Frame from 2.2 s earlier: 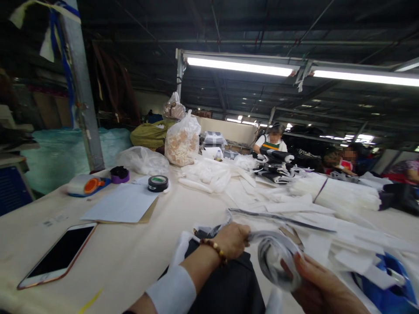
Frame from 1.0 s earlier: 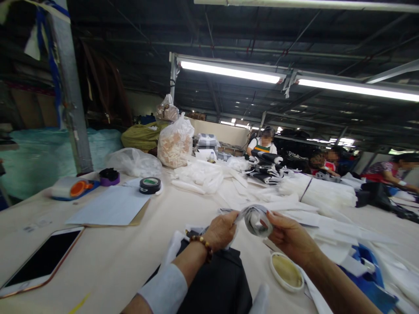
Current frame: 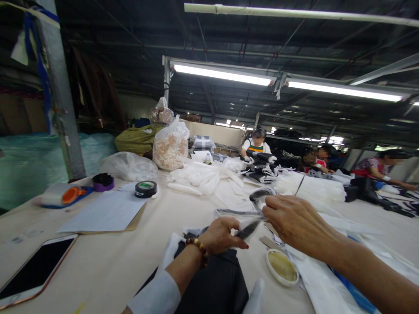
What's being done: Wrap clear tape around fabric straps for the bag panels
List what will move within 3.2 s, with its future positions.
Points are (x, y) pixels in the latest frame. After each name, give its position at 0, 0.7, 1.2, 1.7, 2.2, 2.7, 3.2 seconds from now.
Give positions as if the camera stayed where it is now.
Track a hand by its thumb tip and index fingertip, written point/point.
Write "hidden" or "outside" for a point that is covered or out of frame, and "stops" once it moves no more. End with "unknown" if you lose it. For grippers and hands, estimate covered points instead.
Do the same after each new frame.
grey plastic-wrapped fabric strap: (260, 202) (269, 209) (271, 205) (278, 210) (276, 227) (261, 245) (266, 227)
right hand: (271, 214)/(271, 222) (277, 227)/(267, 231) (285, 225)/(274, 233) (285, 229)/(271, 233) (286, 245)/(276, 223) (275, 262)/(276, 270) (335, 258)/(314, 254)

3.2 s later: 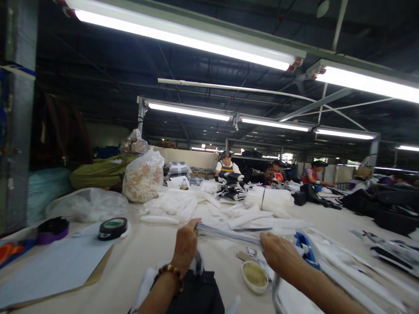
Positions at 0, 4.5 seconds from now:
grey plastic-wrapped fabric strap: (229, 235) (176, 294)
left hand: (192, 230)/(201, 218) outside/(162, 309)
right hand: (272, 246)/(263, 248) (198, 309)/(198, 274)

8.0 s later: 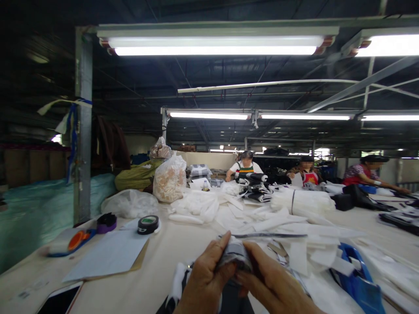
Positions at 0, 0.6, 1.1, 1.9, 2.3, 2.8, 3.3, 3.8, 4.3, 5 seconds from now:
grey plastic-wrapped fabric strap: (234, 256) (234, 261) (244, 276) (247, 265) (248, 265) (249, 264) (249, 266) (246, 270) (248, 273) (243, 249)
left hand: (234, 262)/(232, 234) (234, 263)/(232, 234) (227, 278)/(242, 241) (234, 270)/(241, 264) (233, 269)/(240, 267) (237, 272)/(243, 264) (234, 269)/(239, 265) (236, 272)/(238, 271) (235, 272)/(240, 275) (242, 249)/(242, 249)
right hand: (238, 269)/(236, 263) (238, 273)/(233, 265) (255, 288)/(241, 261) (256, 265)/(246, 254) (254, 268)/(244, 257) (252, 265)/(245, 262) (251, 260)/(245, 260) (248, 267)/(243, 268) (250, 271)/(245, 269) (251, 251)/(246, 247)

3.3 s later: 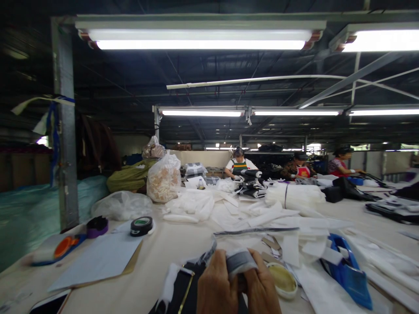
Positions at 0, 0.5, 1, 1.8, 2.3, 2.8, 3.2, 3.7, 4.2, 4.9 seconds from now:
grey plastic-wrapped fabric strap: (240, 263) (238, 267) (240, 270) (236, 245) (238, 241) (237, 246) (233, 247) (234, 252) (233, 253) (232, 257)
left hand: (225, 266)/(230, 262) (227, 269)/(230, 268) (227, 269)/(233, 272) (234, 246)/(234, 246) (234, 242)/(236, 241) (232, 243)/(233, 242) (231, 246)/(232, 244) (229, 250)/(229, 248) (230, 247)/(230, 250) (223, 258)/(230, 257)
right hand: (242, 257)/(237, 257) (239, 263)/(235, 265) (241, 267)/(237, 265) (243, 247)/(238, 243) (244, 241)/(241, 244) unknown

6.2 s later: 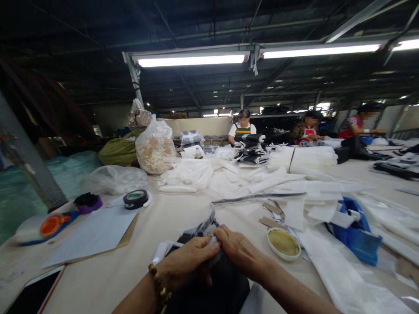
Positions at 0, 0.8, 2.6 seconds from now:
grey plastic-wrapped fabric strap: (212, 240) (226, 256) (230, 278)
white-wrapped bag handle: (253, 299) hidden (255, 290)
left hand: (225, 244)/(220, 257) (237, 269)/(230, 279) (242, 302)/(236, 313)

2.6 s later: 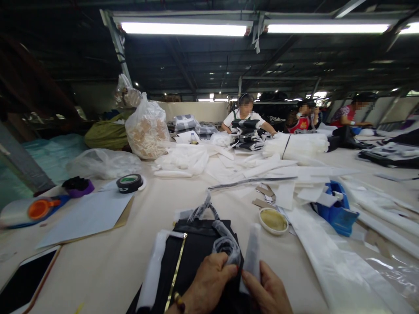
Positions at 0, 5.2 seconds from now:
grey plastic-wrapped fabric strap: (227, 249) (209, 215)
white-wrapped bag handle: (251, 257) (216, 222)
left hand: (237, 268)/(231, 277) (205, 211)/(200, 220)

